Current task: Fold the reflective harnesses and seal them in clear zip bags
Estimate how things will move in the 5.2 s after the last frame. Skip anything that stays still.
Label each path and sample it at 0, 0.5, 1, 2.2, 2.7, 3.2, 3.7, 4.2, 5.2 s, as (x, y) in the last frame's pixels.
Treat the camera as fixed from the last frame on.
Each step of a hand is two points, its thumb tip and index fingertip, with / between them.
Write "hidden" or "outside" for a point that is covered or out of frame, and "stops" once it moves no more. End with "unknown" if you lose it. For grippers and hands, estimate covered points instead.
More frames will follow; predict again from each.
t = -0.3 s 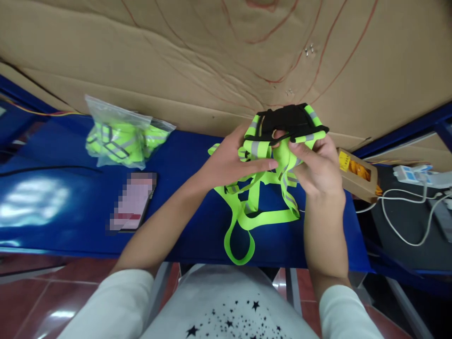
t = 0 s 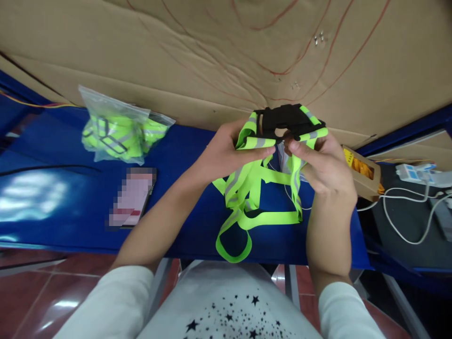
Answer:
neon reflective harness with black buckle: (268, 165) (276, 169) (267, 164) (259, 178) (271, 170) (250, 185) (289, 174) (266, 174) (256, 172)
left hand: (282, 153)/(277, 136) (291, 171)/(296, 152) (287, 162)/(288, 147) (277, 185)/(277, 175) (283, 195)/(287, 193) (276, 199)/(277, 194) (285, 209)/(289, 209) (285, 197)/(282, 197) (280, 196)/(279, 198)
right hand: (285, 143)/(285, 129) (308, 141)/(307, 139) unknown

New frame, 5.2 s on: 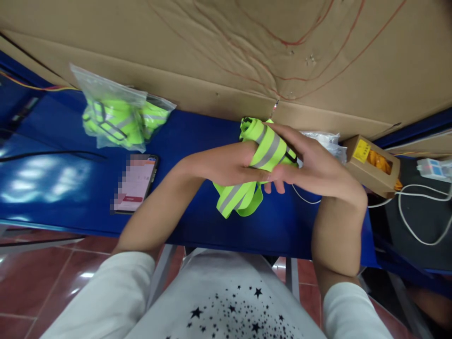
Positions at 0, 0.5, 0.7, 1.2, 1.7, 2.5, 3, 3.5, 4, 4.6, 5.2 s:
neon reflective harness with black buckle: (260, 160) (285, 158) (278, 163) (271, 158) (276, 149) (302, 130) (295, 144) (278, 145) (283, 146) (277, 148) (267, 150)
left hand: (286, 188)/(285, 190) (280, 198)/(272, 196) (283, 203)/(277, 197) (276, 181)/(276, 171) (295, 172)/(290, 160) (291, 160)/(279, 157) (286, 178)/(276, 177) (287, 183)/(290, 166) (275, 184)/(269, 188) (279, 194)/(270, 198) (283, 194)/(278, 196)
right hand: (260, 160)/(254, 131) (308, 111)/(295, 123) (297, 119)/(285, 122) (288, 121)/(286, 113) (267, 139)/(275, 108) (300, 120)/(315, 98) (289, 137)/(297, 110) (263, 154)/(269, 104) (294, 125)/(281, 132) (303, 112)/(273, 118) (250, 163)/(256, 120)

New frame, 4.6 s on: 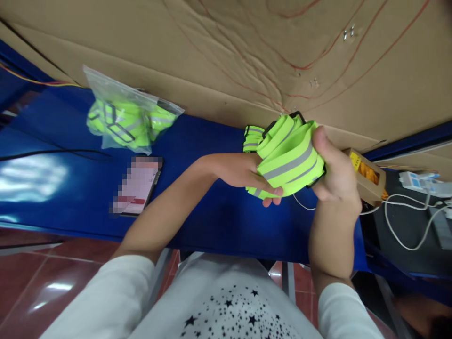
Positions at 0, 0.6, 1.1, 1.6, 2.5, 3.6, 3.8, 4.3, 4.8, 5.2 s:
neon reflective harness with black buckle: (288, 158) (279, 159) (294, 135) (270, 135) (257, 197) (246, 171) (243, 169) (241, 164) (261, 161) (257, 160)
clear zip bag: hidden (332, 161) (332, 161) (332, 161) (271, 156) (260, 146) (254, 142) (254, 145) (267, 144) (256, 153)
left hand: (291, 199)/(280, 203) (294, 199)/(286, 201) (296, 151)/(279, 154) (271, 125)/(268, 126) (258, 201)/(258, 177) (242, 163)/(231, 166) (239, 160)/(233, 163) (233, 157)/(227, 160) (254, 183)/(248, 157) (259, 177)/(258, 161)
right hand: (314, 130)/(283, 131) (264, 171)/(269, 132) (298, 128)/(292, 122) (296, 134)/(277, 130) (267, 185)/(261, 185) (262, 186)/(256, 184) (258, 183)/(254, 181) (248, 189)/(241, 186) (256, 182)/(261, 168) (258, 175)/(268, 166)

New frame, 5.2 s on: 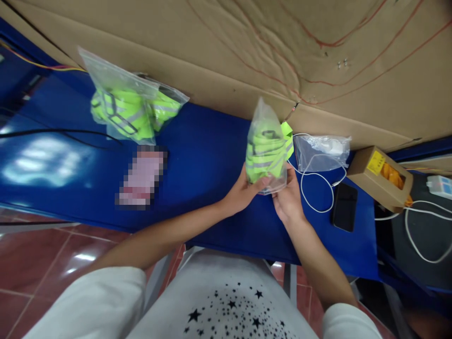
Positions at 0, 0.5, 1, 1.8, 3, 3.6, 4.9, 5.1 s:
neon reflective harness with black buckle: (266, 156) (257, 166) (265, 190) (257, 200) (252, 203) (255, 207) (258, 223) (258, 224)
clear zip bag: (266, 149) (260, 169) (269, 195) (262, 190) (256, 194) (258, 197) (260, 214) (260, 216)
left hand: (268, 176)/(267, 158) (270, 193)/(278, 200) (271, 228)/(290, 188) (264, 181)/(265, 177) (256, 164)/(264, 170) (264, 180)/(268, 174) (267, 218)/(278, 183) (266, 221)/(278, 184)
right hand: (266, 174)/(278, 164) (270, 182)/(279, 160) (280, 183)/(278, 186) (279, 192)/(282, 170) (283, 180)/(282, 180) (285, 182)/(286, 186) (274, 194)/(275, 195) (271, 196)/(275, 197)

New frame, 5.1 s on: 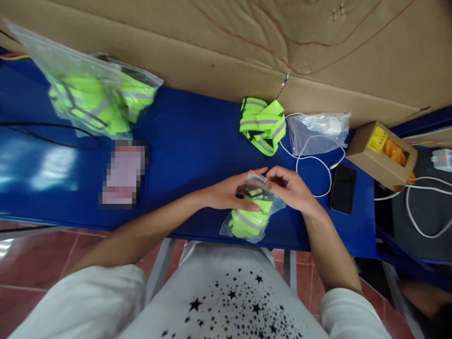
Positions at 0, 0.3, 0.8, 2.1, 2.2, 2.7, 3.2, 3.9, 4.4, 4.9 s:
neon reflective harness with black buckle: (251, 215) (249, 219) (248, 220) (246, 220) (246, 219) (247, 210) (189, 122) (178, 121) stops
clear zip bag: (252, 206) (252, 211) (251, 212) (248, 217) (247, 215) (248, 207) (189, 112) (178, 118) stops
neon reflective harness with black buckle: (263, 124) (263, 124) (263, 124) (263, 124) (263, 124) (263, 124) (263, 124) (267, 139) (262, 171) (247, 168)
left hand: (258, 212)/(271, 171) (258, 214)/(271, 173) (258, 213)/(275, 182) (258, 183)/(255, 185) (258, 184)/(254, 184) (259, 183)/(256, 177) (195, 116)/(170, 84) (257, 172)/(265, 119) (244, 182)/(261, 147) (247, 180)/(249, 144)
right hand: (263, 184)/(268, 185) (264, 187)/(261, 187) (261, 187)/(261, 186) (254, 189)/(256, 189) (254, 188)/(256, 188) (264, 179)/(273, 189) (283, 162)/(279, 169) (283, 129)/(277, 129) (288, 193)/(308, 164) (257, 174)/(256, 162)

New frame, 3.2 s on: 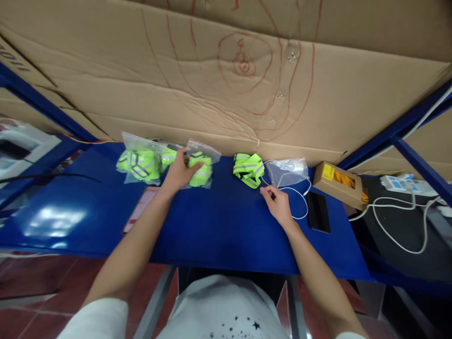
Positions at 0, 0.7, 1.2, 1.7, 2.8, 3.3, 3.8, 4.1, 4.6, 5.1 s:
neon reflective harness with black buckle: (249, 169) (251, 177) (251, 201) (239, 199) (227, 235) (224, 229) (229, 233) (227, 236) (232, 232) (235, 227)
left hand: (204, 166)/(192, 151) (246, 200)/(248, 164) (237, 209)/(248, 183) (238, 205)/(238, 180) (241, 212)/(247, 181) (240, 187)/(238, 188) (239, 187)/(238, 187) (238, 187)/(238, 187) (238, 195)/(242, 192) (240, 192)/(241, 194)
right hand: (262, 190)/(262, 196) (259, 169)/(257, 170) (266, 209)/(275, 187) (246, 201)/(245, 194) (250, 188)/(244, 197) (243, 200)/(248, 179) (242, 204)/(247, 182) (246, 207)/(242, 190) (247, 197)/(246, 192) (247, 194)/(247, 194)

